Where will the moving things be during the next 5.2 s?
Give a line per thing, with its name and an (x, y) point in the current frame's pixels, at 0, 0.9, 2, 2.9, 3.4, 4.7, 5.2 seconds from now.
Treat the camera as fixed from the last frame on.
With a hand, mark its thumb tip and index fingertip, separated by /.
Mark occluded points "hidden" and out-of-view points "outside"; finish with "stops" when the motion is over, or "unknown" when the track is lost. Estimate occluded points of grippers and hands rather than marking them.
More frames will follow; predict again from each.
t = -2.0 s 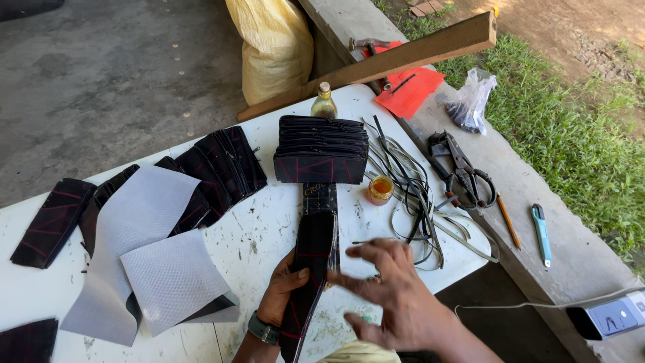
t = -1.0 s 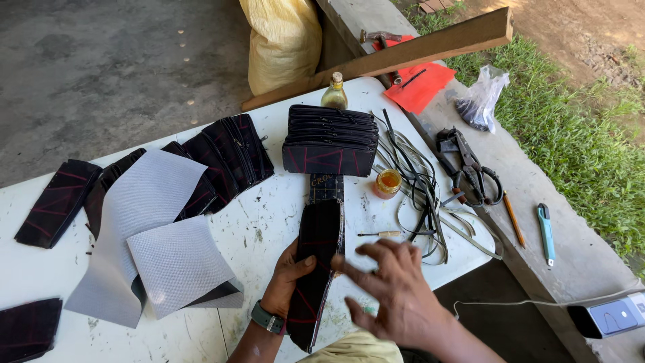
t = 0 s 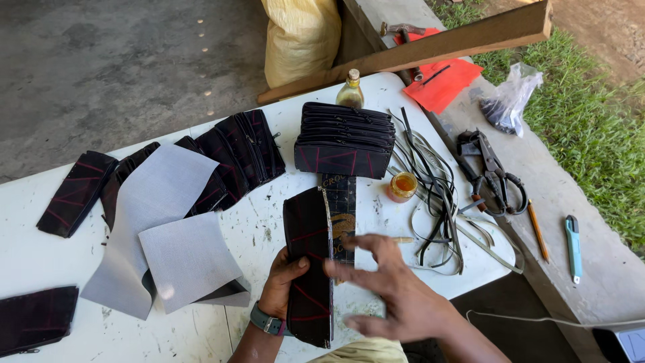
black leather wallet with red stitching: (309, 266) (302, 238) (300, 256) (309, 240) (316, 259) (288, 243) (305, 232)
left hand: (307, 259)/(313, 243) (300, 235)/(312, 222) (296, 252)/(305, 234) (304, 238)/(315, 227) (312, 253)/(321, 241) (285, 260)/(297, 239) (302, 246)/(304, 238)
right hand: (352, 311)/(337, 254) (337, 357)/(322, 322) (410, 204)/(416, 184) (360, 358)/(334, 307) (347, 312)/(321, 283) (401, 212)/(406, 194) (377, 293)/(364, 237)

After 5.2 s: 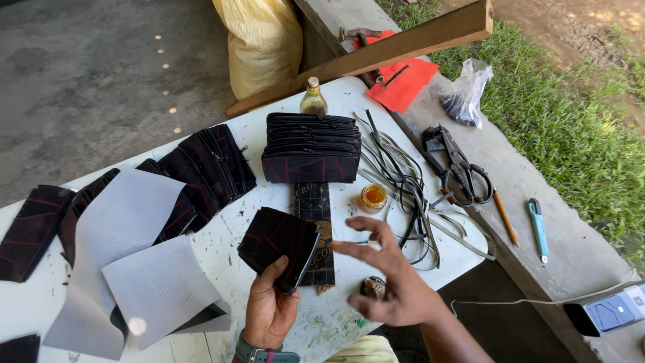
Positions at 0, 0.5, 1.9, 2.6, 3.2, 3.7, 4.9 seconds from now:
right hand: (354, 302)/(336, 246) (360, 240)/(357, 214) (322, 277)/(300, 254) (318, 294)/(290, 275) (322, 292)/(298, 265) (317, 285)/(302, 269) (328, 301)/(294, 285)

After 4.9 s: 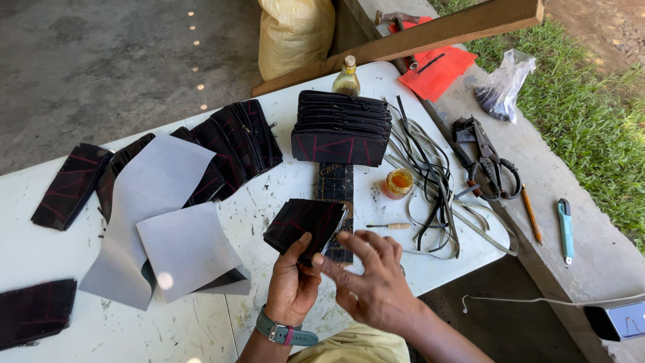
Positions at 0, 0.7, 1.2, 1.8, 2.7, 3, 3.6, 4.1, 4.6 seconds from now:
black leather wallet with red stitching: (304, 229) (284, 240) (257, 294) (249, 315) (237, 319) (230, 317) (320, 293) (317, 296) (302, 287)
left hand: (301, 239)/(304, 240) (278, 264)/(280, 248) (243, 290)/(256, 287) (232, 296)/(245, 304) (231, 308)/(251, 304) (230, 304)/(251, 294) (308, 328)/(317, 310) (307, 344)/(312, 311) (303, 321)/(297, 289)
right hand: (346, 280)/(316, 260) (405, 200)/(406, 178) (402, 206)/(405, 185) (381, 313)/(347, 278) (374, 335)/(342, 302) (384, 358)/(362, 335) (374, 266)/(349, 224) (376, 271)/(348, 237) (375, 307)/(354, 277)

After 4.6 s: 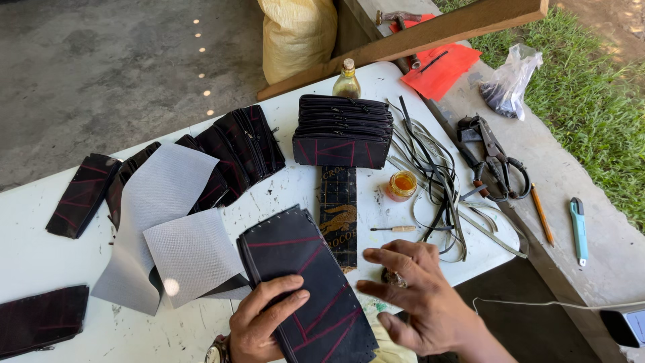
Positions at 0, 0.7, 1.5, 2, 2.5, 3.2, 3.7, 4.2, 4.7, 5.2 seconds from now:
black leather wallet with red stitching: (307, 290) (307, 283) (312, 283) (286, 272) (271, 260) (300, 272) (318, 285) (299, 272) (271, 255) (269, 247)
left hand: (308, 325)/(302, 293) (312, 327)/(318, 312) (323, 318)/(322, 303) (318, 318)/(296, 285) (302, 297)/(282, 271) (311, 307)/(313, 290) (324, 321)/(328, 303) (328, 320)/(314, 288) (307, 289)/(285, 264) (306, 273)/(282, 252)
right hand: (380, 313)/(359, 282) (394, 210)/(399, 191) (365, 285)/(337, 239) (363, 303)/(339, 260) (372, 304)/(359, 273) (410, 199)/(410, 183) (359, 264)/(330, 225) (369, 297)/(344, 255) (370, 305)/(354, 264) (359, 305)/(351, 261)

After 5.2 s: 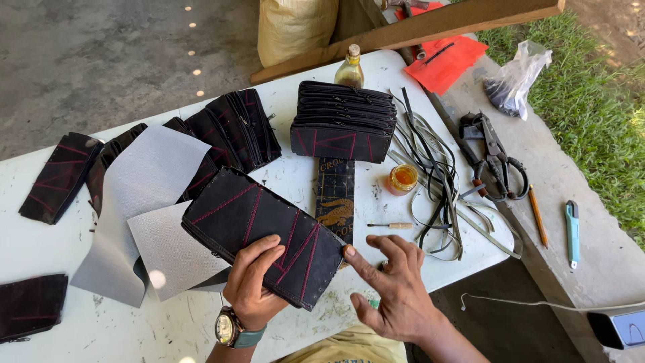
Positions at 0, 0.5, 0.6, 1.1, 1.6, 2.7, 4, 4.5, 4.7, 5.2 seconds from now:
black leather wallet with red stitching: (264, 237) (268, 224) (269, 224) (261, 219) (274, 211) (267, 267) (322, 306) (319, 300) (312, 297) (305, 292)
left hand: (302, 265)/(277, 243) (305, 249)/(284, 230) (305, 249)/(282, 229) (295, 245)/(287, 229) (314, 237)/(293, 216) (252, 244)/(255, 228) (335, 287)/(351, 266) (330, 279)/(344, 254) (323, 271)/(338, 247) (308, 257)/(319, 237)
right hand: (355, 298)/(348, 254) (332, 307)/(327, 260) (331, 310)/(322, 271) (417, 195)/(417, 177) (357, 304)/(354, 239) (406, 195)/(410, 175) (390, 270)/(372, 245) (390, 274)/(368, 246) (396, 279)/(379, 253) (401, 260)/(398, 239)

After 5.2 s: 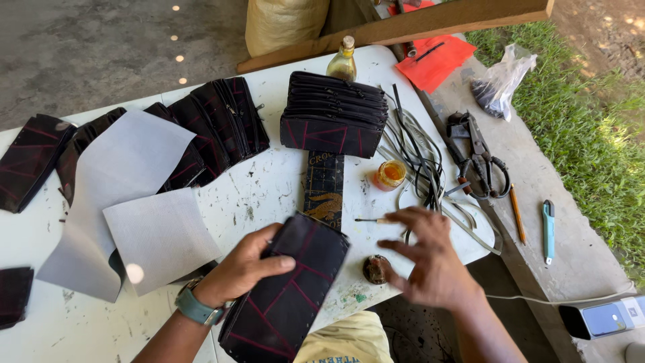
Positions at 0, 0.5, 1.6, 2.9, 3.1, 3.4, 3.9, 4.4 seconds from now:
black leather wallet with red stitching: (285, 291) (303, 275) (312, 279) (278, 238) (266, 228) stops
left hand: (290, 256)/(301, 236) (297, 274)/(293, 245) (305, 269)/(305, 236) (270, 234)/(261, 203) (275, 252)/(260, 215) (278, 245)/(270, 228) (275, 243)/(264, 223) (276, 244)/(264, 222)
right hand: (383, 260)/(380, 239) (383, 201)/(388, 183) (366, 257)/(347, 220) (359, 304)/(342, 272) (400, 202)/(401, 181) (400, 191)/(398, 178) (356, 279)/(331, 237) (351, 274)/(332, 239)

